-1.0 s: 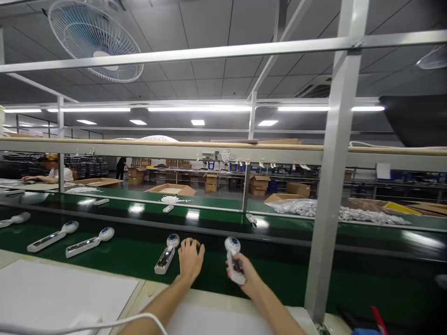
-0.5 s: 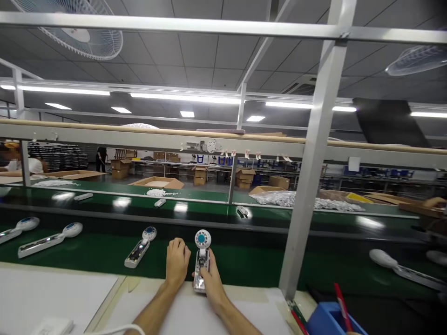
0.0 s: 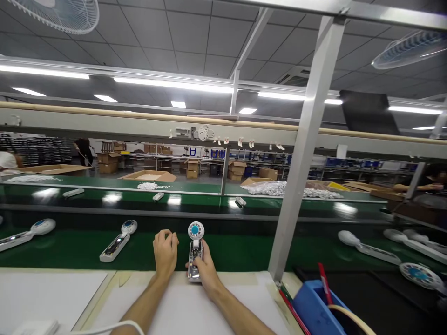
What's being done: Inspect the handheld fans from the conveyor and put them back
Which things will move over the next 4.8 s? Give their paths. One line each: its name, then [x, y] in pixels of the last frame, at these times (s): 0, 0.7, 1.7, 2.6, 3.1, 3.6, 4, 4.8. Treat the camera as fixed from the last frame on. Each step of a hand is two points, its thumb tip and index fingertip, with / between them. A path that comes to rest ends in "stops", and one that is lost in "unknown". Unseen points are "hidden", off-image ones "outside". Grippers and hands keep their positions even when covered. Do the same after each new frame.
white handheld fan: [196, 251] [189, 251] [193, 196] [209, 216] [203, 215] [200, 215] [198, 215] [197, 230]
left hand: [174, 234]/[178, 242] [173, 235]/[177, 245] [186, 241]/[186, 250] [186, 245]/[182, 253] [185, 244]/[181, 252] [184, 244]/[180, 254] [184, 242]/[182, 252] [200, 265]/[204, 246]
right hand: [194, 258]/[201, 239] [195, 262]/[197, 241] [206, 210]/[213, 182] [224, 206]/[224, 205] unknown

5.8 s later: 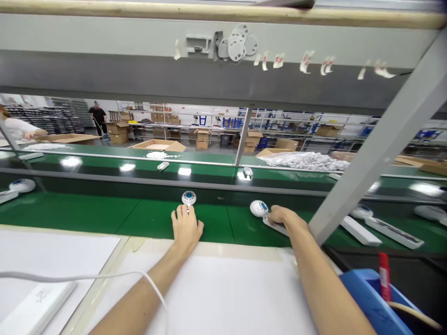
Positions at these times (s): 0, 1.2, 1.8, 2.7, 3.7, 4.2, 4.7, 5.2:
white handheld fan: [188, 206] [69, 207] stops
white handheld fan: [271, 218] [261, 153] [288, 142] hidden [333, 209] [319, 196] [306, 184] [187, 206]
left hand: [196, 220]/[193, 210] [214, 230]/[214, 228] [211, 229]/[215, 220] [208, 226]/[212, 222] [207, 226]/[210, 227] [207, 226]/[209, 227] [215, 203]/[219, 205] [186, 196]/[184, 197]
right hand: [275, 225]/[272, 219] [236, 182]/[239, 158] [246, 184]/[249, 147] [252, 187]/[250, 144] [294, 170]/[272, 161] unknown

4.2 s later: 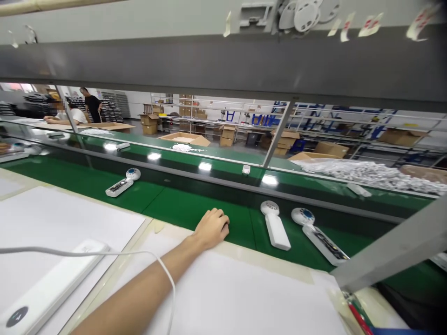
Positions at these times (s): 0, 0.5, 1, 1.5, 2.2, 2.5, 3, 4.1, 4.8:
white handheld fan: hidden hidden [213, 199] [188, 199] [165, 196] stops
white handheld fan: [275, 225] [275, 225] [275, 225] [275, 225] [242, 207] hidden hidden hidden hidden
white handheld fan: [320, 236] [320, 236] [320, 236] [280, 225] [351, 190] hidden hidden hidden hidden
left hand: [226, 224]/[228, 225] [241, 202]/[245, 205] [208, 189]/[205, 190] [186, 193]/[180, 189] [228, 193]/[228, 199] [235, 173]/[235, 167] [257, 177]/[258, 168] [266, 187]/[254, 148] [258, 191]/[240, 150]

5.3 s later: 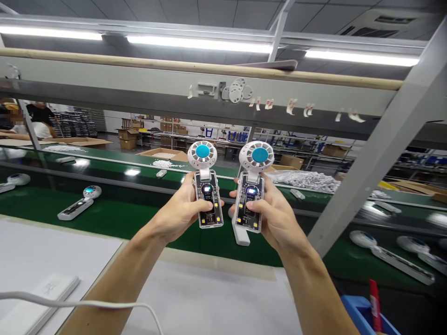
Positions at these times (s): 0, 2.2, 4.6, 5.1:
white handheld fan: [206, 185] [198, 190] hidden [141, 215]
white handheld fan: [252, 187] [244, 215] [185, 226] [185, 226]
white handheld fan: [240, 231] [240, 231] [188, 176] [196, 175]
white handheld fan: [391, 257] [391, 257] [256, 221] [239, 198]
left hand: [218, 202]/[212, 176] [215, 196]/[203, 182] [195, 190]/[196, 173] [205, 189]/[204, 175]
right hand: [245, 200]/[248, 169] [233, 199]/[247, 175] [247, 219]/[253, 220] [238, 210]/[233, 192]

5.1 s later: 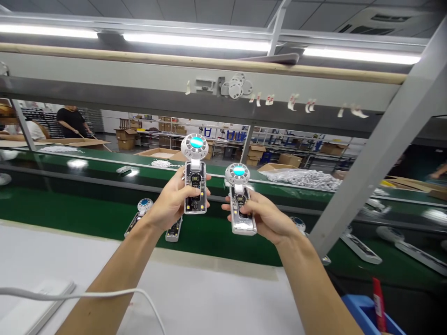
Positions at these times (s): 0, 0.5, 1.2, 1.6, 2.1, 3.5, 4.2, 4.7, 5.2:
white handheld fan: [195, 174] [204, 178] [206, 179] [203, 178] [203, 178] [203, 178] [206, 180] [192, 177] [167, 183]
white handheld fan: [240, 198] [247, 194] [249, 193] [250, 194] [250, 193] [253, 193] [253, 194] [267, 219] [358, 222]
left hand: [204, 189]/[203, 174] [213, 197]/[212, 177] [216, 199]/[213, 178] [213, 197]/[211, 175] [212, 195]/[211, 177] [213, 196]/[211, 175] [217, 197]/[215, 178] [213, 186]/[195, 175] [194, 180]/[186, 182]
right hand: [239, 209]/[233, 191] [242, 212]/[239, 176] [243, 214]/[240, 175] [244, 211]/[242, 177] [242, 214]/[241, 176] [246, 212]/[245, 173] [247, 211]/[245, 171] [249, 198]/[245, 189] [336, 196]/[321, 195]

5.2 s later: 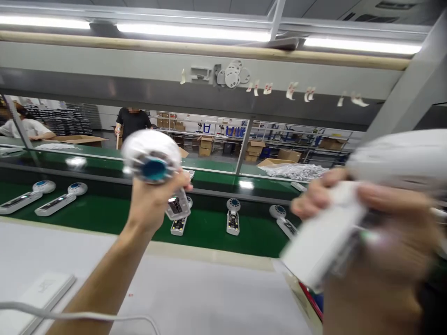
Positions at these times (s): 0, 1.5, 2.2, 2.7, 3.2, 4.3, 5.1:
white handheld fan: [162, 174] [168, 215] stops
white handheld fan: [356, 209] [225, 226] stops
white handheld fan: [180, 221] [154, 198] [178, 169] [194, 173] [195, 170] stops
white handheld fan: [233, 216] [205, 207] [244, 169] [249, 171] [241, 174] stops
left hand: [191, 171]/[183, 174] [161, 197]/[156, 198] [183, 166]/[185, 163] [204, 189]/[193, 160] [209, 189]/[197, 155] [202, 192]/[195, 158] [204, 189]/[197, 157]
right hand: [334, 183]/[319, 184] [199, 206]/[201, 210] [237, 182]/[239, 166] [238, 188]/[244, 163] [230, 193]/[238, 159] [230, 195]/[234, 159] [229, 190]/[237, 158]

